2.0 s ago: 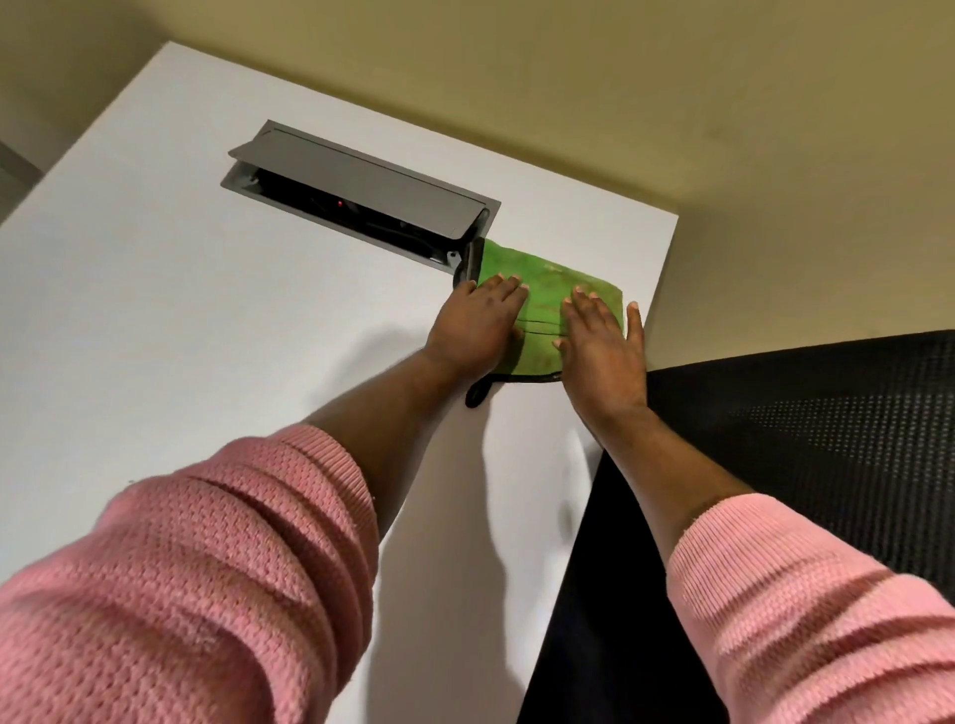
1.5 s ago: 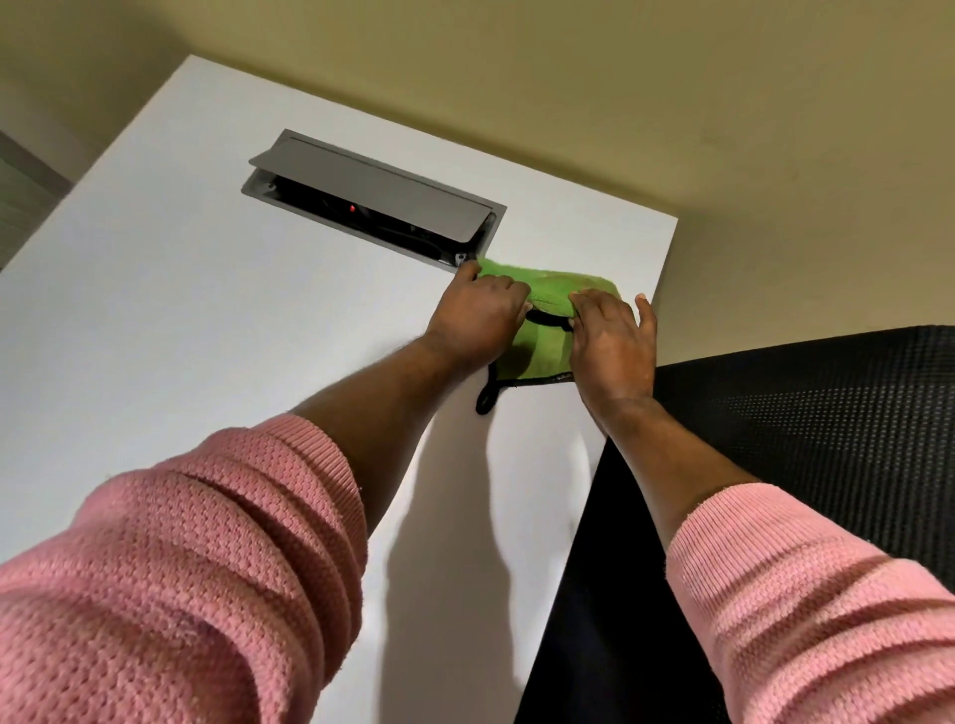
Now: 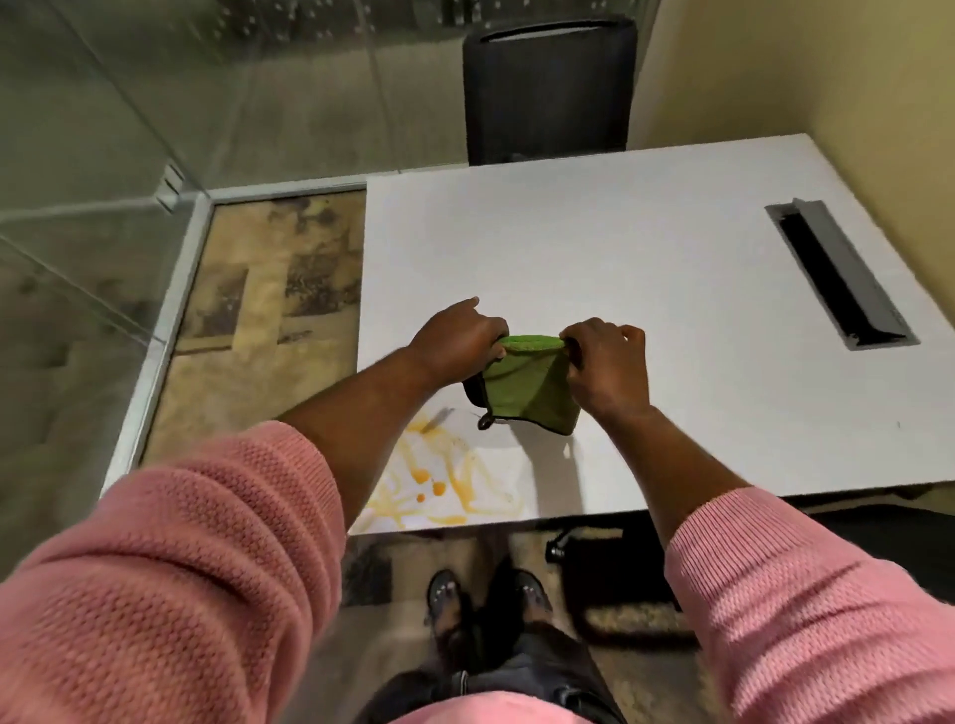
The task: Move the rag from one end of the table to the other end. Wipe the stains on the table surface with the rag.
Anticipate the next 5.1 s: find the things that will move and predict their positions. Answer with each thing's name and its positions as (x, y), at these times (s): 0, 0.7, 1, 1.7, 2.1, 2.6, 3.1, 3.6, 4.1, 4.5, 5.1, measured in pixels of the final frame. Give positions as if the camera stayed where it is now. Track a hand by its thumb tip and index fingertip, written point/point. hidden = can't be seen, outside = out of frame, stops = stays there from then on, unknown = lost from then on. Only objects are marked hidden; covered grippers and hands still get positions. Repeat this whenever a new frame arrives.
green rag with black trim: (527, 382) (495, 432) (494, 463) (494, 468) (479, 473) (464, 461) (467, 474) (431, 448) (452, 479) (426, 455) (440, 479)
left hand: (498, 344)/(491, 344) (472, 480)/(467, 464) (491, 532)/(484, 510) (547, 472)/(529, 434) (524, 477)/(511, 436) (508, 466)/(494, 428) (510, 473)/(495, 433) (472, 438)/(452, 406) (498, 477)/(472, 437) (471, 445)/(444, 413) (482, 462)/(453, 429)
right hand: (582, 363)/(565, 347) (537, 460)/(534, 456) (535, 515)/(533, 510) (553, 452)/(546, 420) (536, 439)/(532, 406) (530, 434)/(529, 401) (529, 433)/(530, 400) (515, 429)/(509, 395) (487, 415)/(482, 385) (488, 413)/(484, 383) (481, 417)/(470, 387)

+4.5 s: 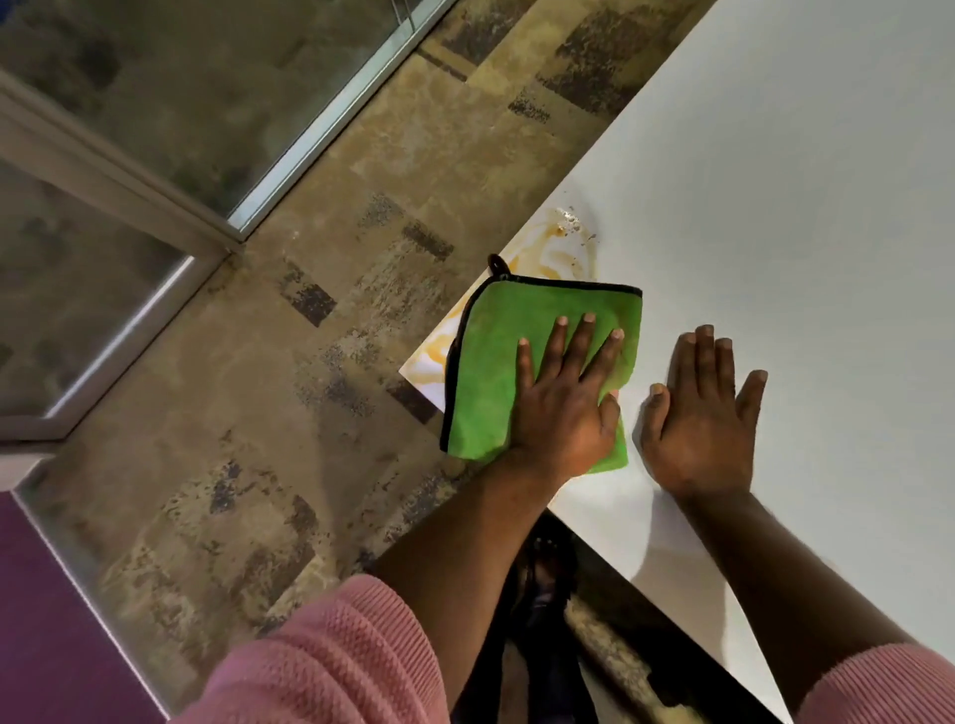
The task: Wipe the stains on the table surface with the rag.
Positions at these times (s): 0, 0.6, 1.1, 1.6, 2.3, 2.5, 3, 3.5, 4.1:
green rag with black trim: (542, 373) (533, 417) (544, 292) (538, 346) (550, 279) (548, 276) (550, 245) (539, 281) (490, 318)
left hand: (606, 408)/(608, 340) (600, 441)/(601, 371) (617, 301)/(606, 241) (615, 348)/(601, 290) (618, 279)/(594, 227) (618, 275)/(593, 222) (586, 201)/(559, 171) (569, 223)/(538, 193) (521, 264)/(493, 233)
right hand: (667, 391)/(699, 345) (651, 387)/(674, 334) (650, 394)/(669, 338) (651, 336)/(675, 288) (644, 331)/(674, 276) (645, 333)/(675, 277) (646, 328)/(679, 277) (653, 339)/(686, 288) (646, 329)/(674, 277)

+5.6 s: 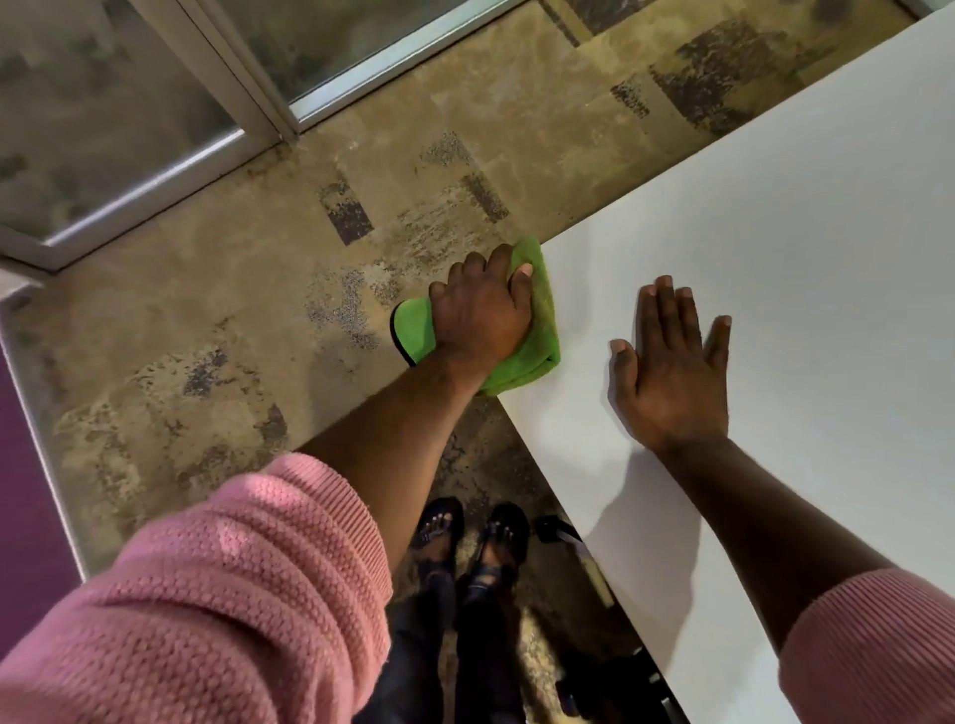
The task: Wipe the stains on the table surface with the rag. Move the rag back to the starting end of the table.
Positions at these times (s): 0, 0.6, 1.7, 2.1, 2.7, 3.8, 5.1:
green rag with black trim: (483, 322) (510, 385) (569, 470) (620, 555) (489, 332) (649, 436) (630, 455)
left hand: (513, 274)/(494, 252) (512, 364)/(467, 331) (575, 441)/(511, 406) (675, 540)/(584, 477) (496, 278)/(468, 256) (713, 500)/(762, 437) (624, 401)/(625, 382)
right hand: (627, 341)/(657, 291) (624, 344)/(658, 292) (622, 342)/(660, 291) (619, 342)/(658, 291) (629, 342)/(661, 290) (790, 481)/(834, 452) (689, 487)/(695, 481)

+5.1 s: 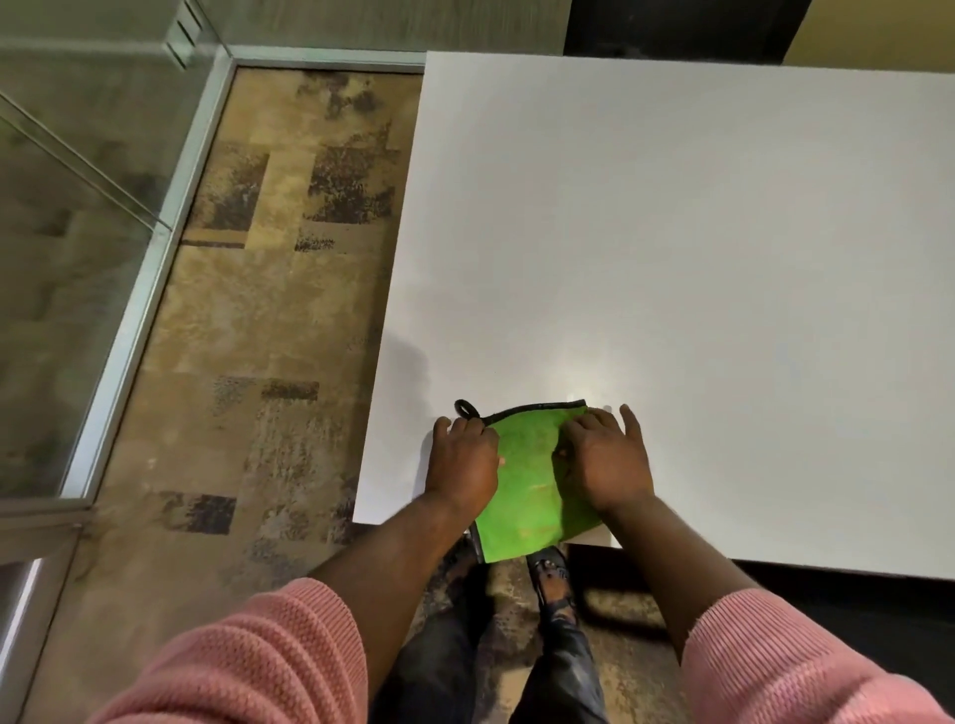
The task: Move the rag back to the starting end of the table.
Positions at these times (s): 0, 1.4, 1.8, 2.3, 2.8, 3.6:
green rag with black trim: (531, 475) outside outside outside outside outside
left hand: (498, 454)/(489, 442) outside outside outside outside outside
right hand: (569, 458)/(569, 449) outside outside outside outside outside

